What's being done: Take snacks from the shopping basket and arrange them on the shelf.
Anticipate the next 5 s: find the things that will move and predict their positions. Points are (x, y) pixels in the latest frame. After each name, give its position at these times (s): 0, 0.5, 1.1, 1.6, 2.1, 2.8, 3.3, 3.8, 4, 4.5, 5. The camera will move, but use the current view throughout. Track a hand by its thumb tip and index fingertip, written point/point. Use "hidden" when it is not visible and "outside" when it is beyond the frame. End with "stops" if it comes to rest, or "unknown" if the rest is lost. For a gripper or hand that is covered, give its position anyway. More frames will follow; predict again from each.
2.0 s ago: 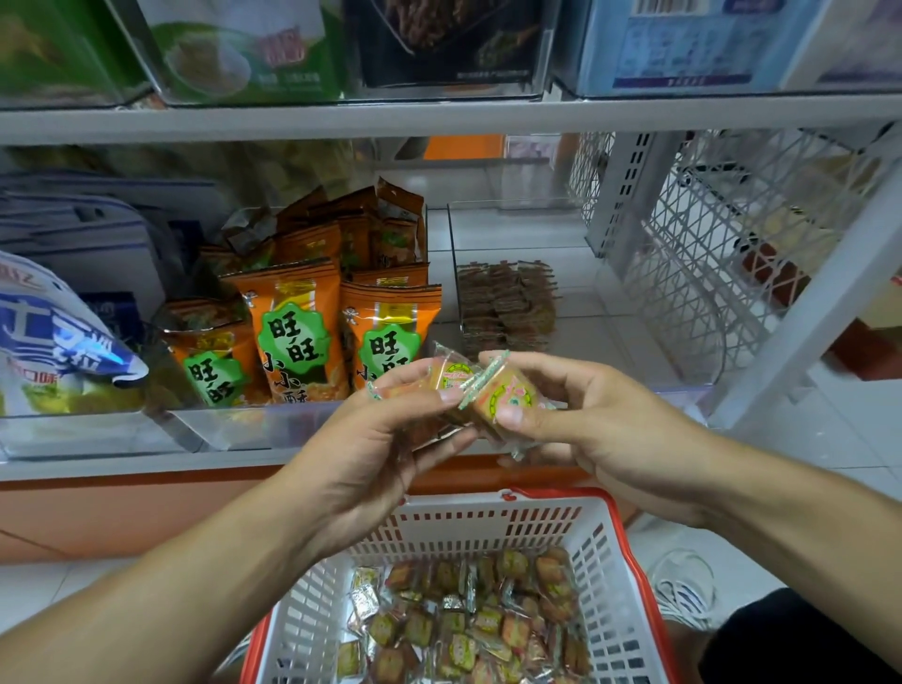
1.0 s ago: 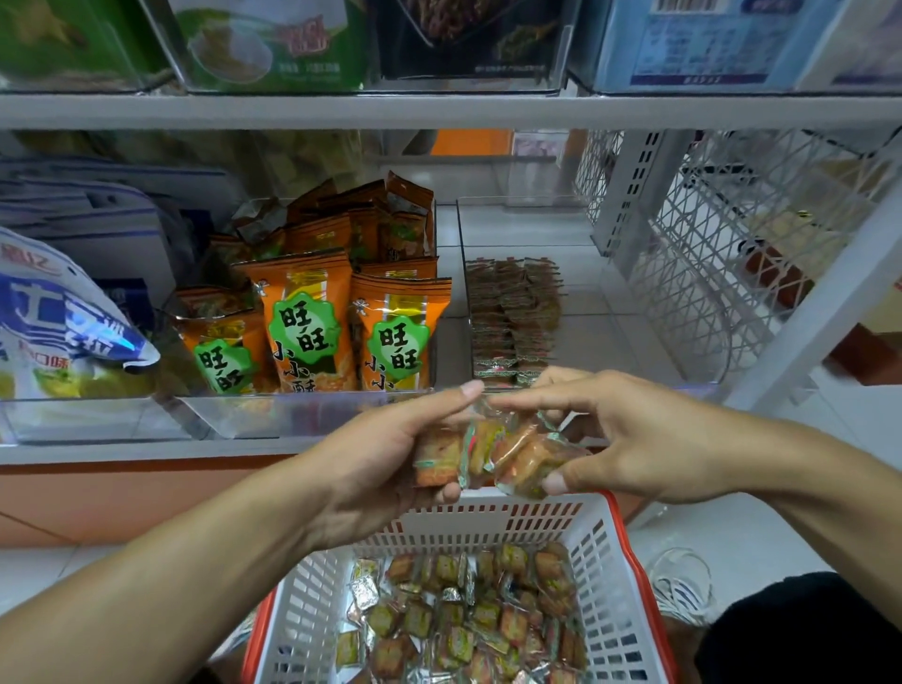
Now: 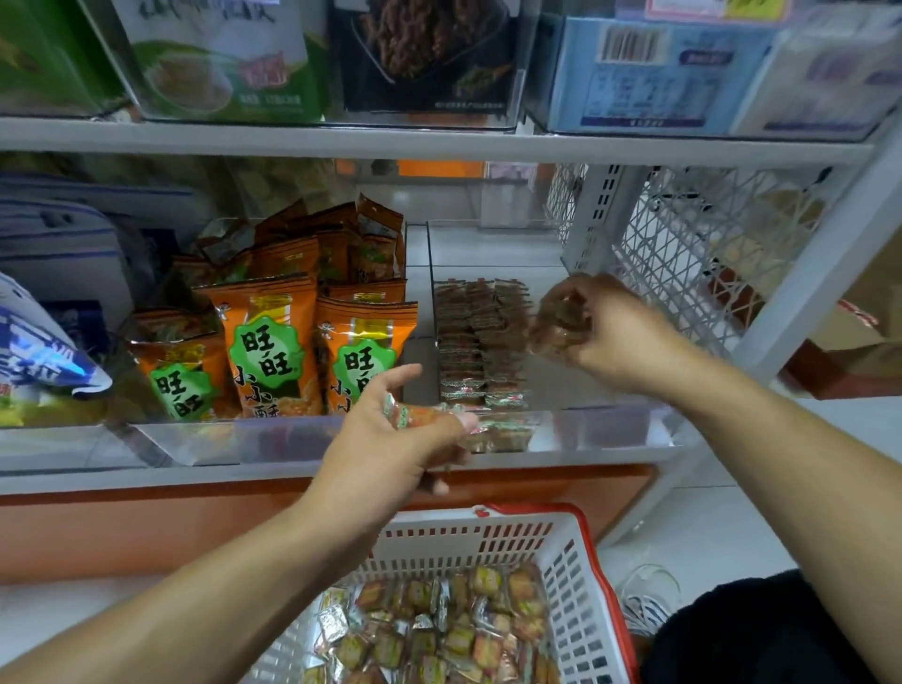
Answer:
small bunch of clear-wrapped square snacks: (558, 324) (531, 336) (522, 337) hidden hidden hidden hidden hidden hidden hidden hidden
small bunch of clear-wrapped square snacks: (423, 420) (434, 428) (431, 447) (434, 437) (432, 404) (466, 403) (541, 362) (537, 361) (535, 360) (540, 360) hidden
left hand: (477, 422)/(427, 362) (497, 435)/(437, 357) (433, 369)/(446, 396) (387, 347)/(454, 388) (424, 383)/(445, 370) (417, 379)/(440, 379) (470, 433)/(434, 378) (481, 451)/(438, 377) (476, 452)/(436, 377) (479, 473)/(438, 400) (429, 652)/(431, 622)
right hand: (545, 354)/(545, 305) (532, 351)/(542, 306) (537, 318)/(524, 255) (439, 458)/(424, 417) (455, 389)/(428, 352) (455, 440)/(453, 385) (550, 380)/(542, 360) (547, 373)/(551, 328) (541, 377)/(549, 322) (555, 375)/(554, 318) (432, 544)/(419, 538)

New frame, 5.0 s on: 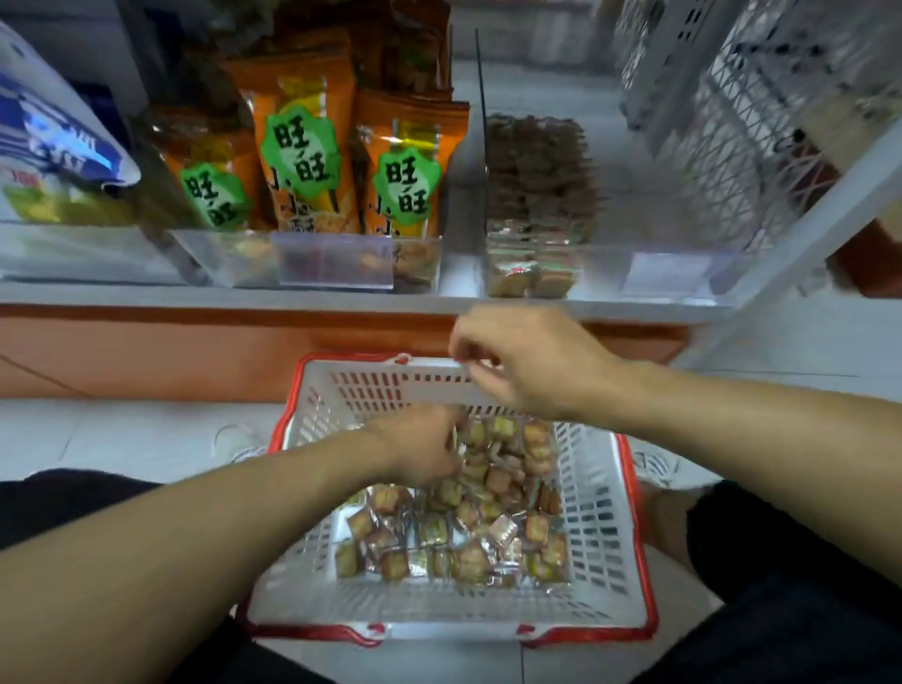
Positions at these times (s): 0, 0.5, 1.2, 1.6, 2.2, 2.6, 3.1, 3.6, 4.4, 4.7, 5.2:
small bunch of clear-wrapped square snacks: hidden hidden hidden (493, 514) (500, 527) (498, 505) (538, 337) (576, 178) (554, 210) (542, 211) (541, 195)
small bunch of clear-wrapped square snacks: hidden hidden hidden hidden hidden (467, 530) (464, 389) (513, 265) (501, 283) (499, 288) (488, 268)
left hand: (457, 462)/(459, 440) (465, 571)/(455, 534) (486, 572)/(475, 542) (460, 551)/(479, 531) (466, 565)/(485, 549) (460, 534)/(477, 534) (484, 372)/(494, 381) (537, 175)/(565, 228) (548, 199)/(557, 246) (551, 204)/(563, 266) (521, 187)/(546, 233)
right hand: (470, 365)/(458, 358) (556, 548)/(486, 506) (490, 568)/(472, 513) (495, 535)/(481, 484) (513, 546)/(493, 503) (514, 526)/(491, 481) (539, 385)/(504, 335) (548, 237)/(549, 136) (554, 179)/(511, 162) (531, 195)/(505, 171) (549, 183)/(520, 159)

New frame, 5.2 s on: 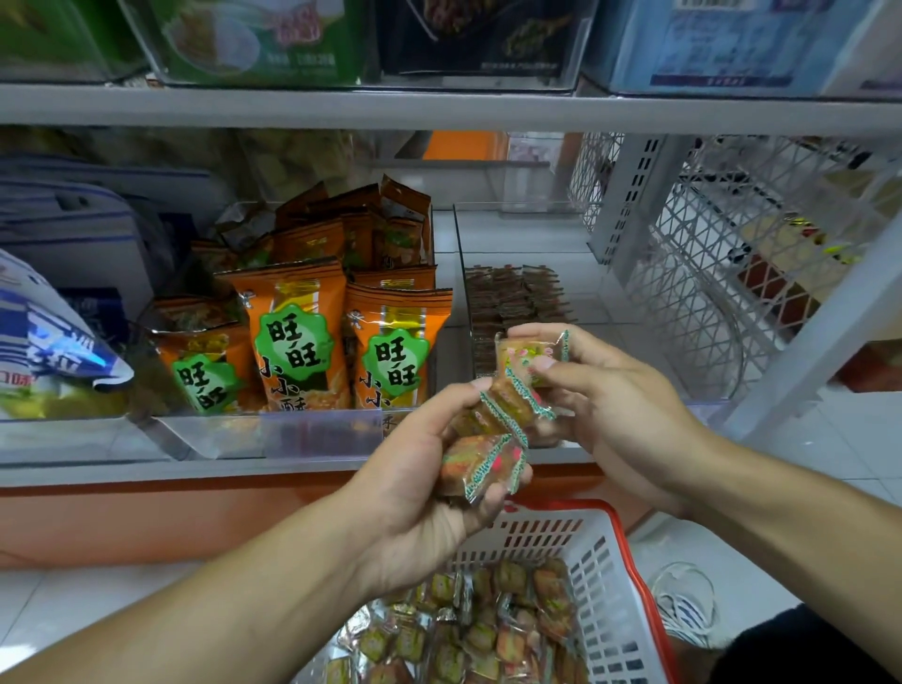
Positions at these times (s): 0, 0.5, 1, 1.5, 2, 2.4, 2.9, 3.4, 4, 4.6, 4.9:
small bunch of clear-wrapped square snacks: (524, 378) (524, 391) (591, 366) (581, 375) (569, 367) (574, 368) hidden hidden hidden hidden hidden
small bunch of clear-wrapped square snacks: (479, 465) (505, 476) (511, 461) (515, 463) (514, 474) (490, 463) (495, 416) (499, 434) (516, 377) (502, 388) (503, 419)
left hand: (505, 386)/(534, 424) (521, 383)/(543, 430) (533, 389)/(493, 399) (533, 392)/(486, 397) (536, 408)/(484, 378) (464, 409)/(483, 404) (445, 404)/(464, 376) (452, 383)/(471, 355) (495, 372)/(522, 380) (464, 375)/(508, 368) (494, 383)/(514, 370)
right hand: (531, 362)/(501, 343) (497, 436)/(502, 371) (575, 398)/(587, 355) (598, 396)/(607, 319) (587, 384)/(582, 361) (586, 347)/(588, 324) (500, 404)/(513, 377) (509, 471)/(490, 386) (517, 405)/(529, 362) (518, 398)/(507, 346) (503, 434)/(498, 379)

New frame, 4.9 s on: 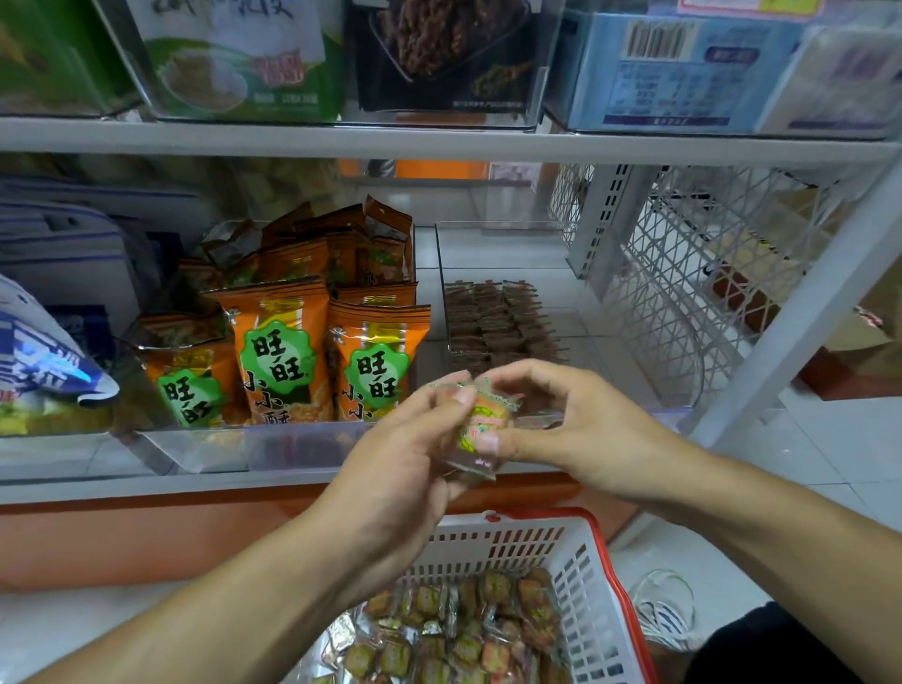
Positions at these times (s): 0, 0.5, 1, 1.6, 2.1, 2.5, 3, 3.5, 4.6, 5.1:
small bunch of clear-wrapped square snacks: (478, 427) (601, 354) (570, 418) (567, 429) (571, 429) (575, 427) (567, 431) (563, 429) stops
left hand: (469, 394)/(489, 381) (494, 424)/(454, 369) (503, 435)/(444, 366) (501, 444)/(446, 370) (502, 445)/(449, 368) (497, 448)/(444, 369) (501, 446)/(446, 367) (505, 459)/(445, 372) outside/(429, 636) outside/(433, 646)
right hand: (476, 441)/(474, 390) (597, 378)/(591, 344) (590, 404)/(567, 394) (593, 411)/(603, 410) (603, 418)/(603, 417) (590, 409)/(595, 403) (582, 420)/(584, 390) (569, 435)/(572, 417) (529, 681)/(522, 638) (526, 681)/(523, 657)

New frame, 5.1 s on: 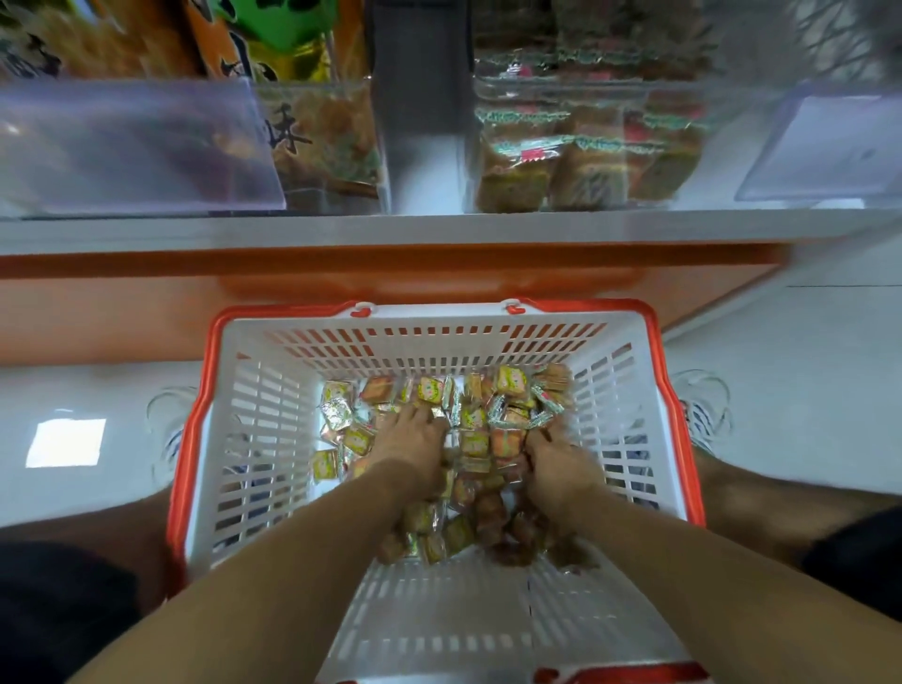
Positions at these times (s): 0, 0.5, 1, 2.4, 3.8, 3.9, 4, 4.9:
clear-wrapped square snack: hidden (540, 435) (584, 368) outside hidden hidden hidden hidden
handful of clear-wrapped square snacks: hidden (436, 453) (447, 391) (581, 109) (583, 74) (573, 58) (572, 56) (650, 48)
left hand: (438, 472)/(435, 431) (430, 482)/(436, 441) (499, 360)/(538, 370) (624, 87)/(589, 100) (726, 55)/(587, 4) unknown
right hand: (530, 464)/(529, 443) (555, 481)/(532, 453) (554, 456)/(498, 356) outside unknown

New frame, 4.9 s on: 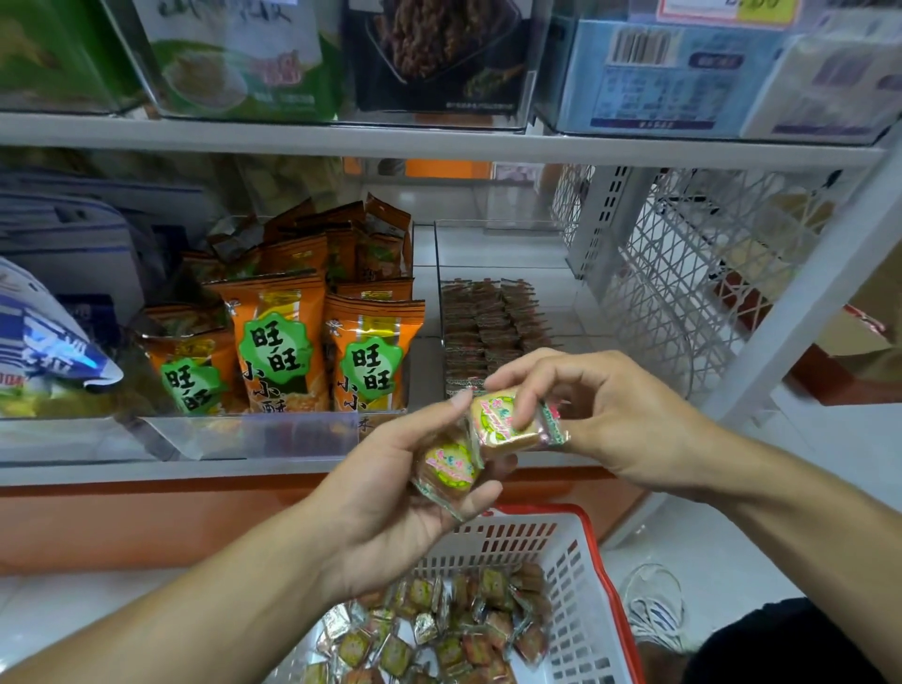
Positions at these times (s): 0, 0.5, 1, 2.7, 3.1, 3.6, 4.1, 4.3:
handful of clear-wrapped square snacks: (482, 441) (470, 436) (469, 464) (485, 460) (569, 316) (548, 302) stops
left hand: (478, 399)/(511, 417) (466, 406)/(479, 403) (437, 407)/(487, 416) (429, 366)/(523, 420) (533, 432)/(529, 365) (513, 466)/(516, 386) (517, 475)/(516, 392) (518, 471)/(527, 366)
right hand: (516, 437)/(514, 425) (508, 444)/(490, 370) (496, 474)/(460, 417) (478, 510)/(446, 416) (563, 337)/(572, 301) (553, 304)/(560, 281) (550, 285)/(552, 284) (571, 276)/(564, 263)

